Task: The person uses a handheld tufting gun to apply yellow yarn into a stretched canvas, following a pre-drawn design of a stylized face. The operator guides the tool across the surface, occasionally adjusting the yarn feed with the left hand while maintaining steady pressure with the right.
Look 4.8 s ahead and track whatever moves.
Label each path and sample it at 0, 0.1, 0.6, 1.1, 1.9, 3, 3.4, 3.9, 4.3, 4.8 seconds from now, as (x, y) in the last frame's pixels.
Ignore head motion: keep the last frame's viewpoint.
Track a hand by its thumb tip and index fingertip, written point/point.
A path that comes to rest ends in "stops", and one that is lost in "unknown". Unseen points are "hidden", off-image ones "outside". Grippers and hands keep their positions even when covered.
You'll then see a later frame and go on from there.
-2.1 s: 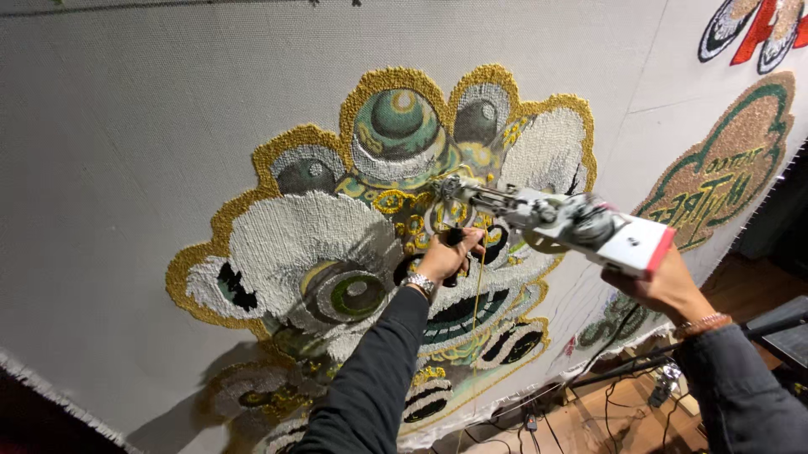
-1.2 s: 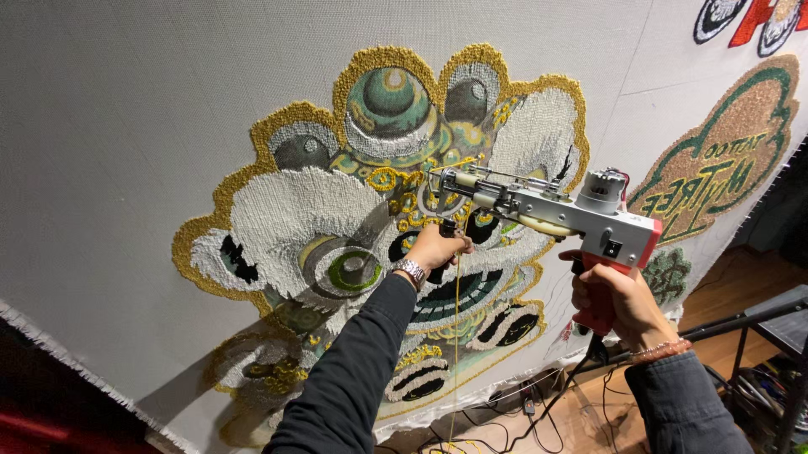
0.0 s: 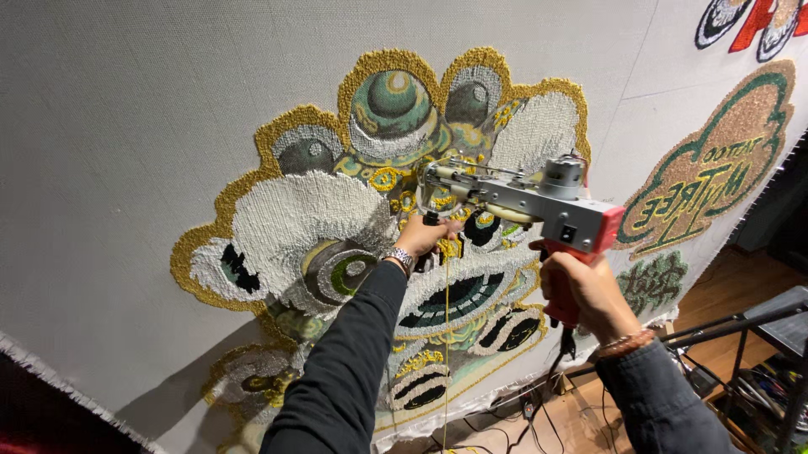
silver and red tufting gun: (537, 208) (522, 203) (506, 202) (509, 207) (503, 214) (522, 233) (564, 254) (562, 248) (547, 242) (537, 239)
left hand: (458, 224)/(454, 226) (451, 219)/(447, 221) (437, 202)/(432, 215) (438, 201)/(414, 217) (427, 202)/(409, 214) (446, 225)/(440, 227) (488, 242)/(490, 236) (471, 246)/(484, 250) (461, 244)/(465, 252) (458, 246)/(460, 255)
right hand: (548, 256)/(535, 249) (536, 252)/(528, 250) (511, 249)/(506, 251) (506, 253)/(495, 253) (503, 258)/(492, 256) (534, 281)/(512, 272) (579, 322)/(551, 304) (573, 317)/(549, 302) (557, 306)/(531, 294) (550, 303)/(526, 290)

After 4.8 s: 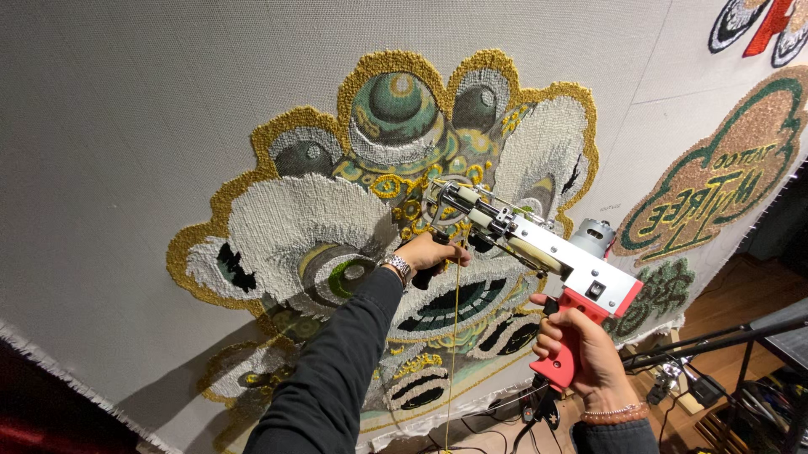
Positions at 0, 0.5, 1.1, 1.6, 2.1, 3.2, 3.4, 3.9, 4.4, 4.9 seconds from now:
silver and red tufting gun: (545, 247) (543, 245) (537, 229) (524, 222) (513, 220) (511, 223) (512, 229) (521, 233) (562, 255) (576, 249)
left hand: (463, 250)/(465, 259) (463, 249)/(465, 255) (460, 236)/(461, 240) (449, 225)/(453, 232) (445, 210)/(443, 221) (432, 214)/(420, 226) (430, 213)/(414, 225) (434, 220)/(415, 233) (485, 242)/(483, 228) (480, 248)/(492, 249)
right hand: (556, 315)/(531, 299) (555, 311)/(532, 298) (549, 287)/(537, 289) (523, 283)/(512, 269) (514, 277)/(510, 275) (508, 279)/(499, 275) (509, 277)/(502, 274) (520, 281)/(511, 279) (580, 323)/(551, 308) (589, 317)/(560, 302)

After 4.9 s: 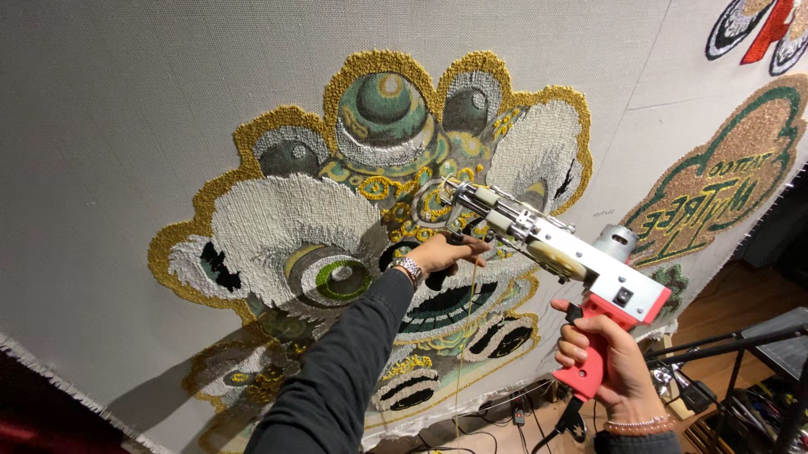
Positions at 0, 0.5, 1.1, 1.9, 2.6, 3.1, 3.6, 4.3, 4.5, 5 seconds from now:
silver and red tufting gun: (571, 252) (556, 247) (548, 242) (511, 228) (503, 233) (498, 234) (494, 230) (503, 224) (507, 226) (527, 226)
left hand: (474, 249)/(486, 250) (465, 247)/(475, 252) (461, 245)/(470, 251) (430, 217)/(417, 220) (422, 204)/(404, 210) (419, 204)/(407, 206) (417, 202)/(404, 188) (418, 203)/(410, 196) (425, 202)/(415, 200) (444, 208)/(419, 202)
right hand: (581, 322)/(553, 305) (565, 312)/(538, 297) (559, 306)/(533, 293) (501, 288)/(496, 284) (491, 286)/(494, 285) (497, 287)/(507, 266) (520, 287)/(528, 273) (541, 270)/(544, 232) (556, 258)/(552, 215) (598, 229)/(560, 189)

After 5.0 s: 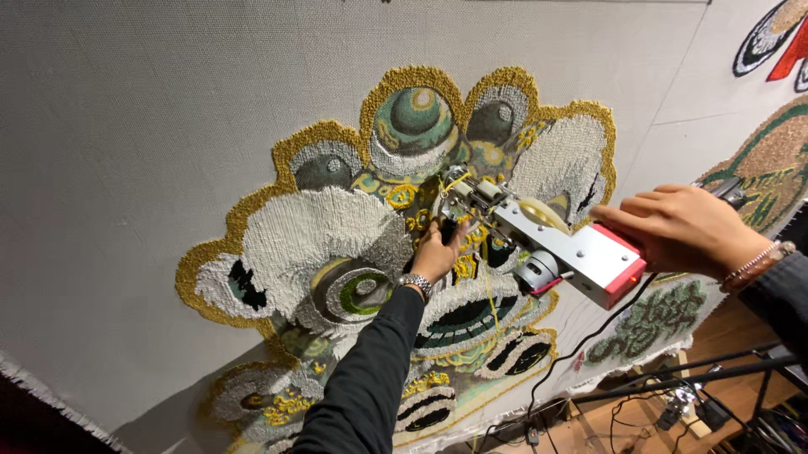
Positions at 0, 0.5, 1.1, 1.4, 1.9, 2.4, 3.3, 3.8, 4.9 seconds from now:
silver and red tufting gun: (549, 243) (618, 258) (503, 281) (459, 299) (436, 309) (435, 313) (505, 327) (548, 323) (550, 332)
left hand: (464, 224)/(437, 218) (525, 252)/(530, 257) (431, 305)/(435, 300) (396, 321)/(407, 325) (377, 335)/(391, 336) (378, 338)/(393, 338) (420, 350)/(425, 338) (462, 346)/(459, 357) (472, 362)/(460, 371)
right hand: (625, 247)/(586, 207) (686, 302)/(677, 262) (581, 270)/(551, 252) (473, 230)/(466, 191) (462, 228)/(454, 184) (463, 231)/(454, 191) (588, 354)/(550, 354) (629, 353)/(589, 368) (624, 359)/(591, 380)

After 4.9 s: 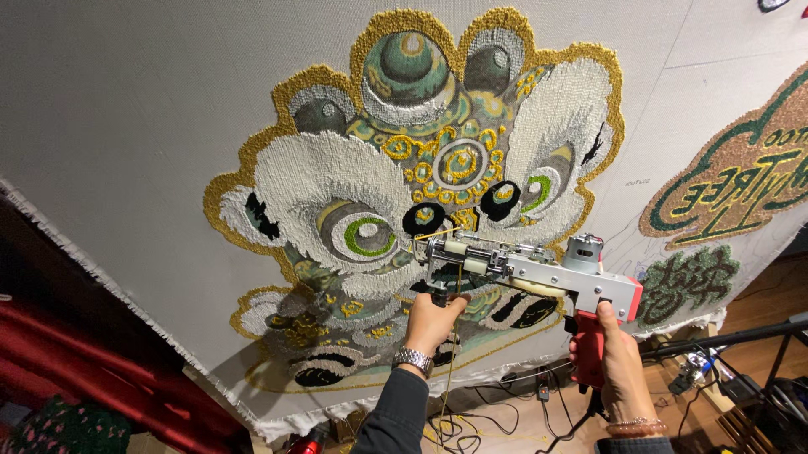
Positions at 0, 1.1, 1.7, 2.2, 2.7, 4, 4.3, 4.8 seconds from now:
silver and red tufting gun: (540, 277) (536, 296) (520, 312) (520, 313) (498, 308) (472, 330) stops
left hand: (464, 300)/(454, 308) (456, 309)/(447, 323) (448, 316)/(434, 322) (447, 317)/(438, 319) (435, 320)/(429, 321) (416, 329)/(411, 333) stops
right hand: (606, 305)/(576, 325) (571, 345)/(560, 340) (534, 366)/(521, 363) (535, 361)/(529, 361) (517, 352)/(505, 353) (473, 377)/(468, 373) stops

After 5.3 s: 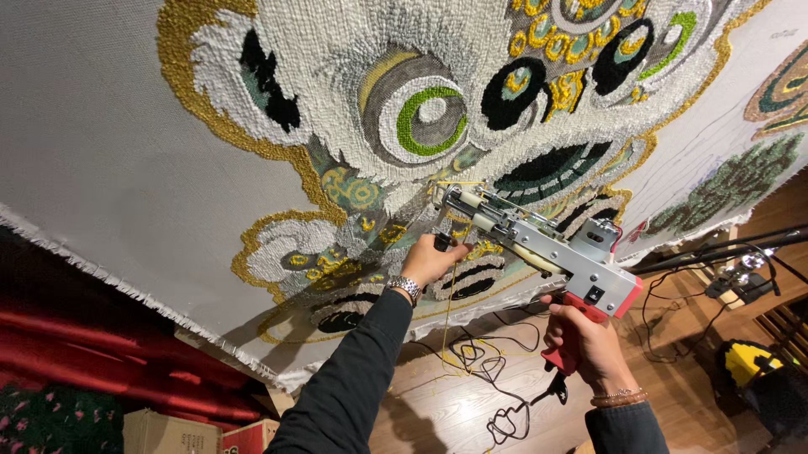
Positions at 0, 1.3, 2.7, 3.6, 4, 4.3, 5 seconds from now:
silver and red tufting gun: (545, 248) (521, 243) (511, 233) (513, 241) (514, 242) (516, 242) (574, 250)
left hand: (467, 250)/(456, 256) (448, 238)/(442, 239) (432, 212)/(421, 230) (434, 208)/(426, 223) (434, 210)/(423, 222) (443, 218)/(435, 227) (494, 243)/(487, 243)
right hand: (557, 307)/(544, 301) (514, 293)/(515, 293) (500, 283)/(495, 283) (503, 293)/(502, 301) (507, 294)/(507, 302) (511, 296)/(511, 300) (587, 311)/(563, 298)

